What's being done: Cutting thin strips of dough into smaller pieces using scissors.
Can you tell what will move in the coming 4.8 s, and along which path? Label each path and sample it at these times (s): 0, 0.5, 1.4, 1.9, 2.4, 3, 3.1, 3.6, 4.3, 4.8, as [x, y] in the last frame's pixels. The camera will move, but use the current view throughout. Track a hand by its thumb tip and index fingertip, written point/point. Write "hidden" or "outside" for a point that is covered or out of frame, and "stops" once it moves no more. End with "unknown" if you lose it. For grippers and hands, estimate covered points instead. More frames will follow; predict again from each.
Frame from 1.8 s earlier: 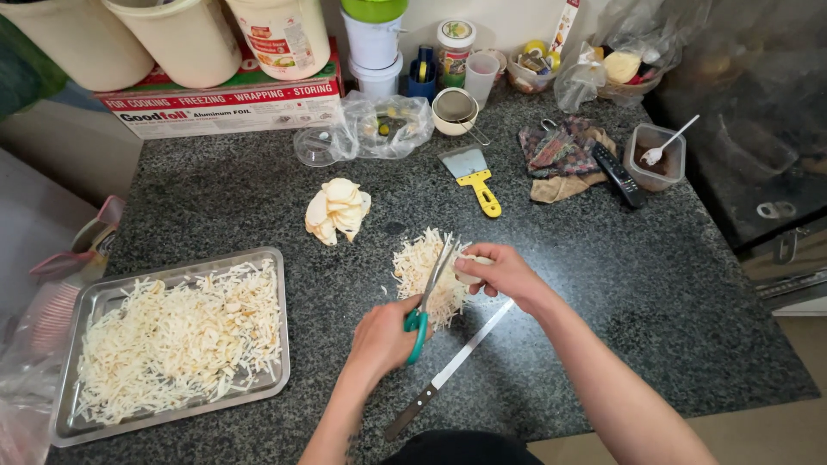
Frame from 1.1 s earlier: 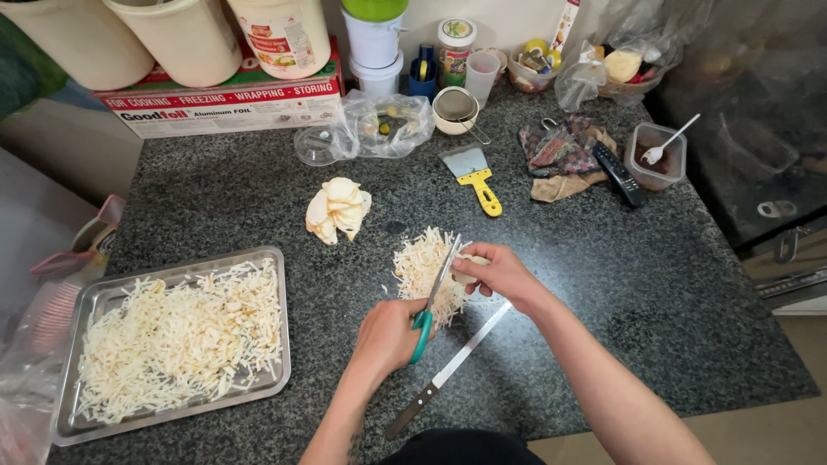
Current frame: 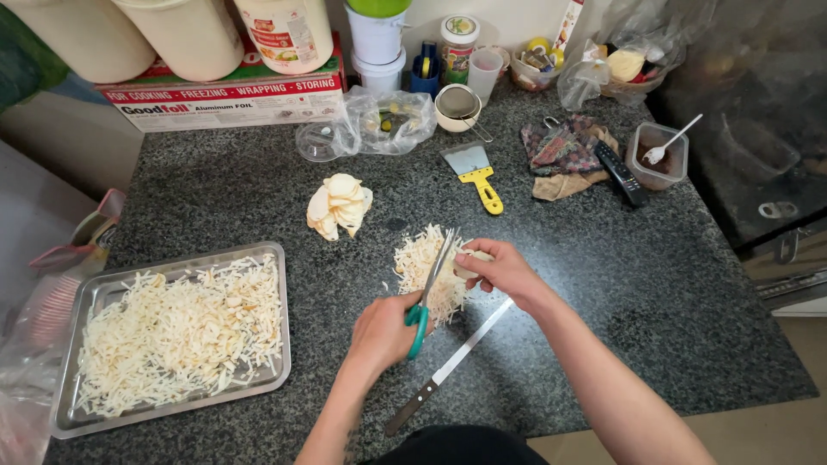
left hand: [431, 323]/[428, 301] [435, 330]/[427, 327] [434, 328]/[434, 316] [433, 324]/[433, 306] [436, 330]/[434, 325] [430, 323]/[430, 305] [433, 327]/[427, 302] [436, 330]/[430, 328] [438, 330]/[434, 305] [437, 328]/[429, 330]

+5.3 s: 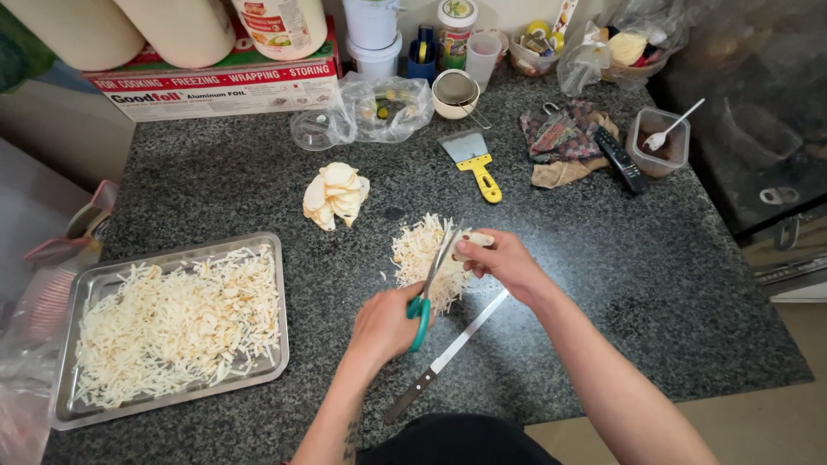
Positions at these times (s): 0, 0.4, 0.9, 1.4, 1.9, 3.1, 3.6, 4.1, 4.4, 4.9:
left hand: [432, 314]/[427, 291] [433, 319]/[431, 313] [432, 313]/[427, 294] [433, 319]/[432, 312] [435, 319]/[429, 321] [435, 315]/[436, 307] [437, 317]/[436, 292] [436, 317]/[434, 313] [430, 307]/[427, 285] [436, 316]/[434, 312]

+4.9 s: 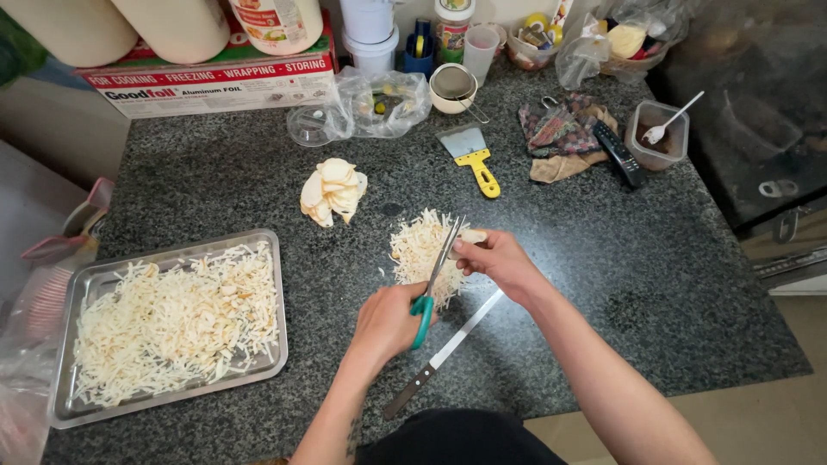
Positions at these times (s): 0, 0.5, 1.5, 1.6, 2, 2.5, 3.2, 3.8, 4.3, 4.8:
left hand: [434, 313]/[432, 309] [429, 306]/[430, 293] [436, 306]/[435, 305] [433, 307]/[432, 292] [437, 315]/[435, 294] [437, 310]/[435, 306] [438, 314]/[437, 301] [437, 313]/[433, 315] [438, 316]/[436, 289] [439, 315]/[436, 318]

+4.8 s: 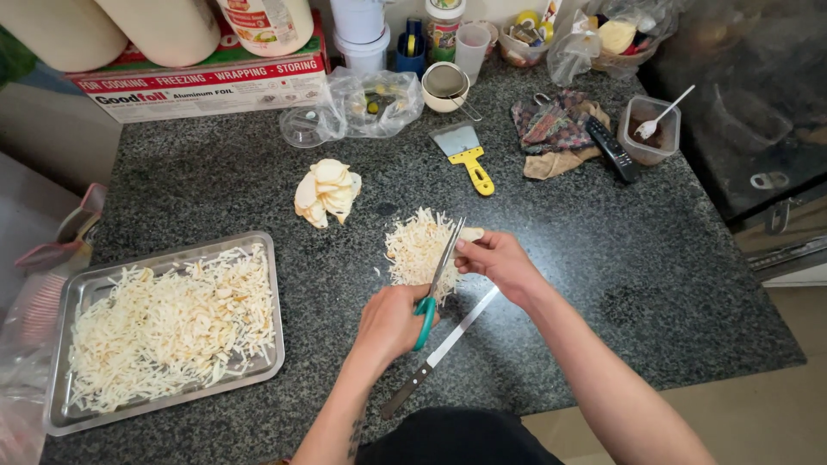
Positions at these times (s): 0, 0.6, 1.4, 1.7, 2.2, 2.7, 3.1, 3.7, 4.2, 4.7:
left hand: [435, 313]/[432, 316] [432, 309]/[429, 292] [435, 315]/[430, 318] [432, 307]/[430, 303] [441, 308]/[436, 292] [443, 309]/[439, 306] [437, 309]/[434, 286] [439, 311]/[436, 307] [433, 305]/[433, 288] [437, 313]/[433, 294]

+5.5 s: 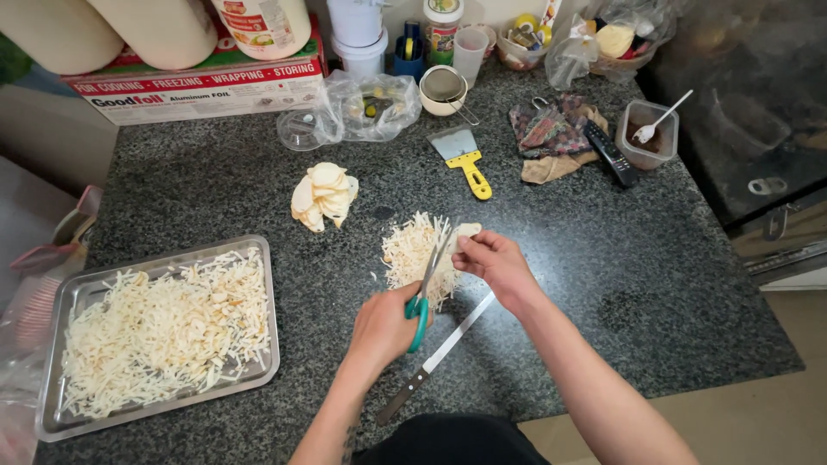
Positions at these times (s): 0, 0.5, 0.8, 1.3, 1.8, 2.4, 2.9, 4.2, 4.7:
left hand: [432, 315]/[429, 288] [435, 318]/[433, 304] [435, 318]/[433, 315] [425, 311]/[425, 295] [433, 316]/[428, 290] [445, 318]/[439, 301] [442, 319]/[437, 309] [439, 314]/[435, 301] [437, 318]/[430, 322]

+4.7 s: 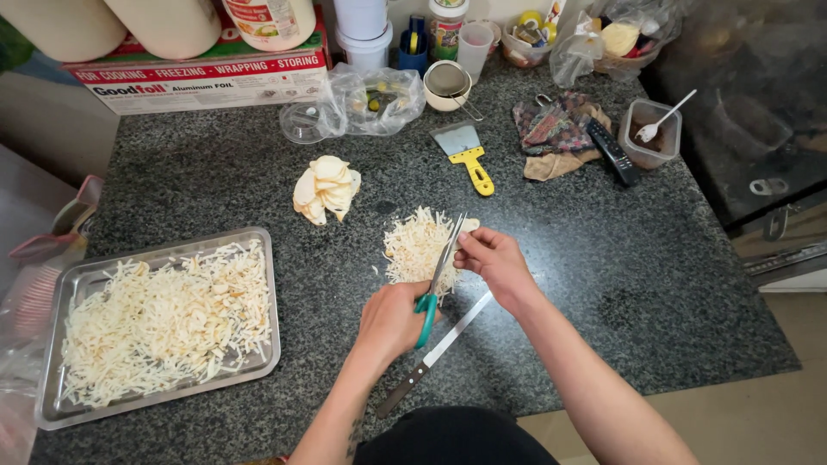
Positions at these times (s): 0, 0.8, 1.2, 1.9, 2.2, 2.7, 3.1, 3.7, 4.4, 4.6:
left hand: [438, 311]/[431, 315] [437, 310]/[435, 291] [437, 311]/[433, 310] [432, 306]/[432, 291] [433, 311]/[430, 291] [439, 312]/[433, 302] [437, 314]/[431, 316] [430, 309]/[428, 291] [438, 312]/[433, 303] [438, 313]/[433, 304]

